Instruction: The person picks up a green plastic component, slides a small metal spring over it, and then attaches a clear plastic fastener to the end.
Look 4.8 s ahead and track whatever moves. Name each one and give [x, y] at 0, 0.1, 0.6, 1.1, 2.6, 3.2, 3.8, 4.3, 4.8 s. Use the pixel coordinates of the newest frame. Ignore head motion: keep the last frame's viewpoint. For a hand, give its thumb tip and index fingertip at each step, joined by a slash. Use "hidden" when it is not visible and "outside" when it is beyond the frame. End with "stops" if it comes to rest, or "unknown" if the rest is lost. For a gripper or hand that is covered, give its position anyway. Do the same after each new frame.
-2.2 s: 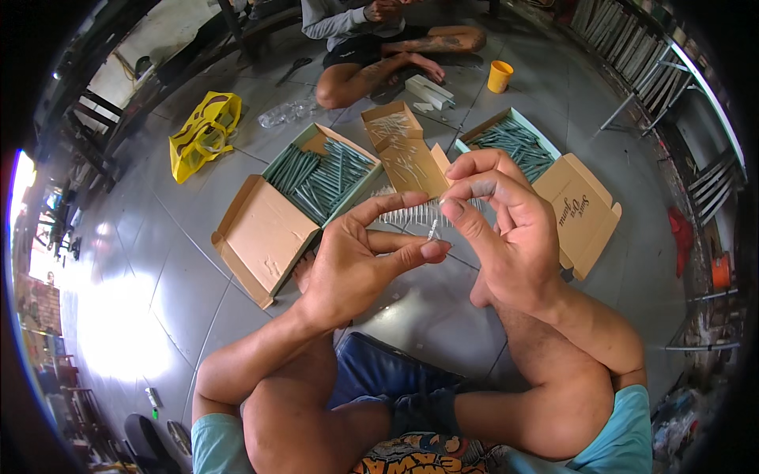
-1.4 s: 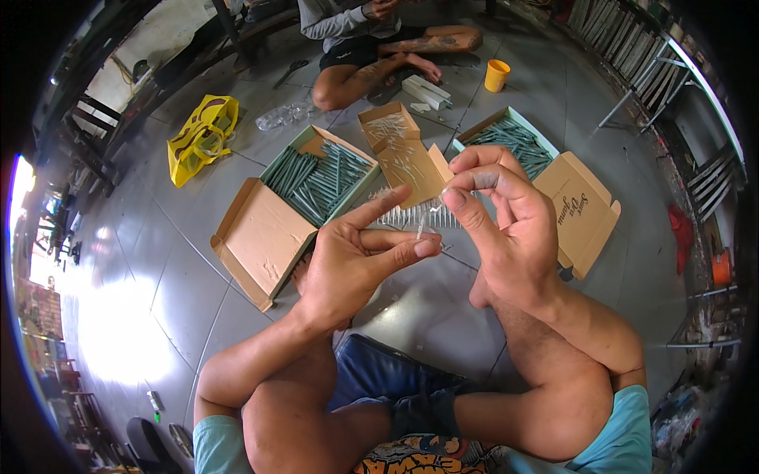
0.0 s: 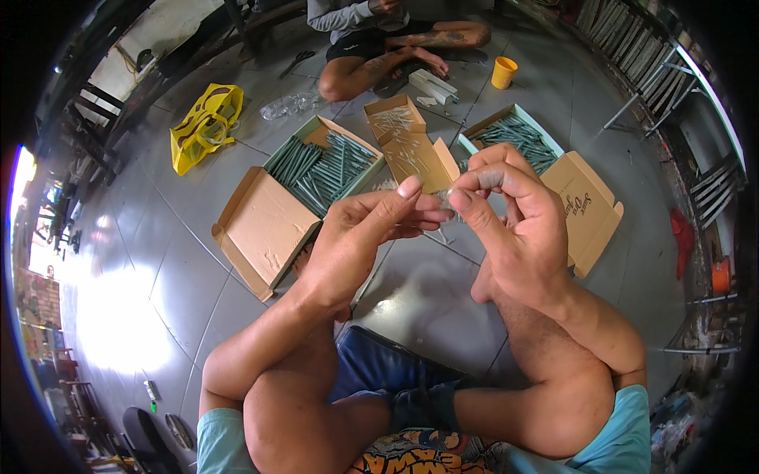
small clear plastic piece: [447, 211] [447, 211] [446, 213] [439, 211] [441, 223] [441, 227] stops
left hand: [401, 177]/[434, 206] [402, 177]/[436, 205] [408, 181]/[433, 206] [407, 183]/[428, 205] [409, 196]/[422, 213] stops
right hand: [458, 200]/[462, 195] [456, 198]/[459, 194] [453, 196]/[454, 192] [449, 202]/[450, 197] [450, 218]/[456, 205] [450, 228]/[455, 211] [453, 231]/[456, 217] stops

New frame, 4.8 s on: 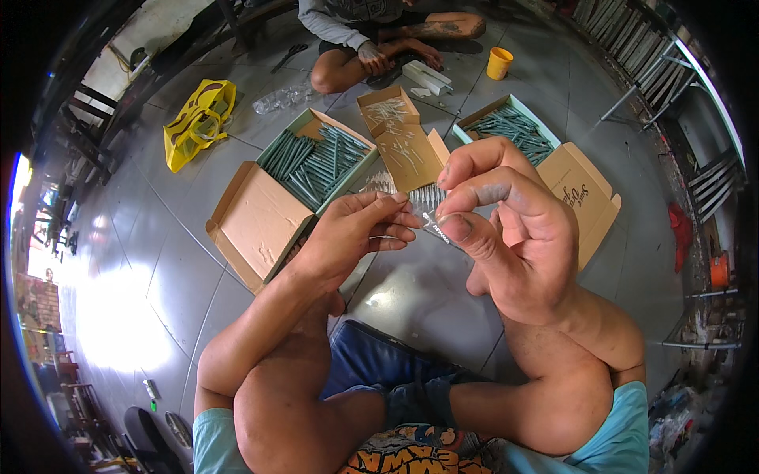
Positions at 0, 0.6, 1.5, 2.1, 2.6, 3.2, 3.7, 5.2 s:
small clear plastic piece: [432, 223] [430, 224] [431, 226] [431, 228] [433, 227] [433, 229] [436, 230] [495, 198]
left hand: [394, 190]/[410, 207] [393, 191]/[408, 208] [395, 195]/[409, 210] [397, 200]/[409, 213] [396, 200]/[409, 214] [397, 203]/[407, 214] [397, 203]/[407, 215] [326, 175]/[324, 177]
right hand: [444, 227]/[447, 211] [447, 227]/[447, 213] [448, 235]/[452, 217] [446, 241]/[452, 222] [451, 243]/[456, 222] [454, 245]/[460, 224] [458, 250]/[464, 222] [499, 214]/[501, 187]

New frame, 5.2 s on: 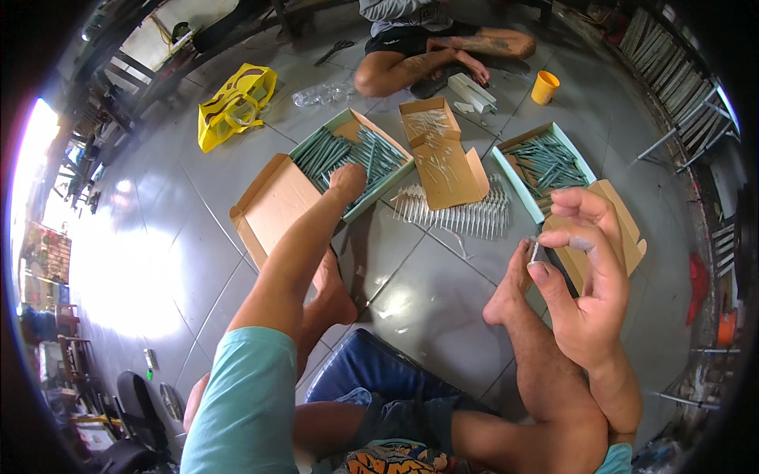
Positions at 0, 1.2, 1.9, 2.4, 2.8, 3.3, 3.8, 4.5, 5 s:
green plastic pen barrel: hidden [353, 148] [361, 168] [419, 194] [463, 232] [483, 210] [500, 237] [431, 151] [183, 182]
small clear plastic piece: [535, 251] [524, 249] [515, 276] [542, 346] [547, 327] [563, 300] [614, 299] [644, 398] [645, 253]
left hand: [361, 179]/[358, 181] [350, 163]/[353, 166] [349, 152]/[387, 160] [398, 166]/[464, 182] [448, 197]/[497, 186] [460, 175]/[516, 172] [457, 164]/[536, 232] [392, 42]/[474, 99] [425, 203]/[392, 108]
right hand: [536, 266]/[544, 241] [523, 267]/[536, 241] [516, 287]/[528, 260] [531, 365]/[555, 343] [559, 340]/[576, 308] [580, 334]/[557, 308] [602, 369]/[599, 311] [610, 473]/[684, 330] [706, 310]/[647, 239]

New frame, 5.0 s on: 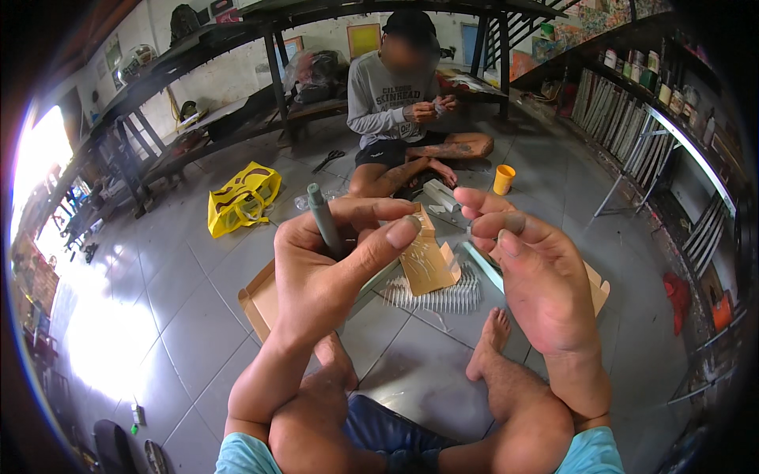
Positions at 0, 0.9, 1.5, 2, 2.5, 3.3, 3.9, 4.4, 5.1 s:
green plastic pen barrel: [328, 228] [368, 236] [370, 236] [380, 247] [382, 249] [383, 245] [398, 250] [406, 252] [403, 243]
small clear plastic piece: [467, 233] [460, 249] [456, 246] [460, 253] [463, 255] [458, 310] [436, 284] [429, 282] [430, 289]
left hand: [407, 232]/[396, 213] [438, 253]/[432, 245] [428, 245]/[420, 241] [437, 256]/[433, 254] [444, 264]/[437, 257] [359, 190]/[405, 212] [374, 219]/[410, 222] [368, 214]/[428, 212] [383, 194]/[427, 195]
right hand: [509, 242]/[472, 231] [486, 260]/[460, 244] [482, 248]/[504, 208] [477, 258]/[486, 240] [473, 262]/[485, 249] [475, 310]/[486, 300] [459, 280]/[470, 271] [449, 276]/[456, 271] [451, 285]/[457, 282]

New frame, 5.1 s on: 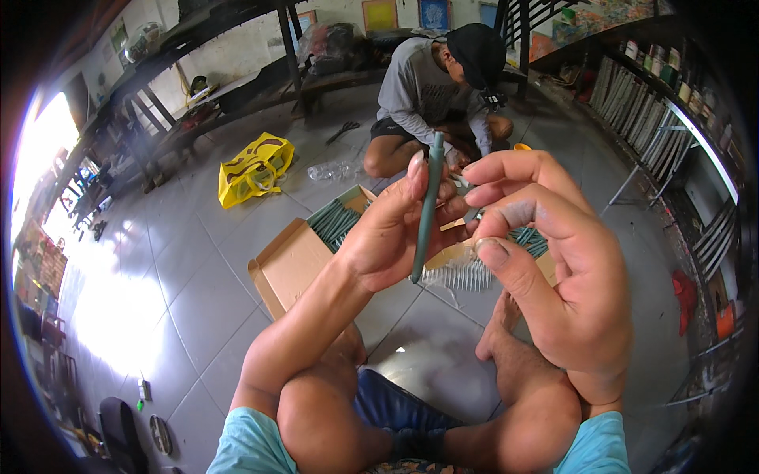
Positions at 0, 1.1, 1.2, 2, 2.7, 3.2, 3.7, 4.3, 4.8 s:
small clear plastic piece: [464, 252] [440, 234] [438, 235] [441, 210] [437, 252] [436, 236] [438, 229] [438, 251] [439, 228]
left hand: [410, 154]/[455, 159] [422, 150]/[455, 173] [422, 150]/[455, 172] [417, 150]/[448, 181] [414, 150]/[455, 172] [420, 151]/[456, 174] [418, 150]/[456, 178] [415, 151]/[456, 179] [411, 154]/[466, 178]
right hand: [487, 248]/[492, 246] [464, 217]/[461, 221] [464, 216]/[460, 221] [464, 198]/[456, 200] [458, 231]/[458, 233] [459, 220]/[453, 220] [461, 213]/[452, 215] [459, 232]/[454, 237] [461, 215]/[451, 216]

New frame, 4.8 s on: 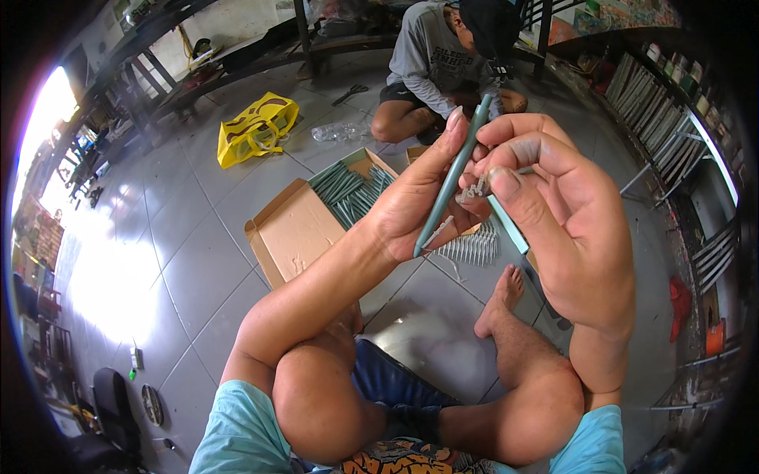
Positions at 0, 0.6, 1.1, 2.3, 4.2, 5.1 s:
small clear plastic piece: [474, 190] [474, 185] [476, 181] hidden hidden [488, 222]

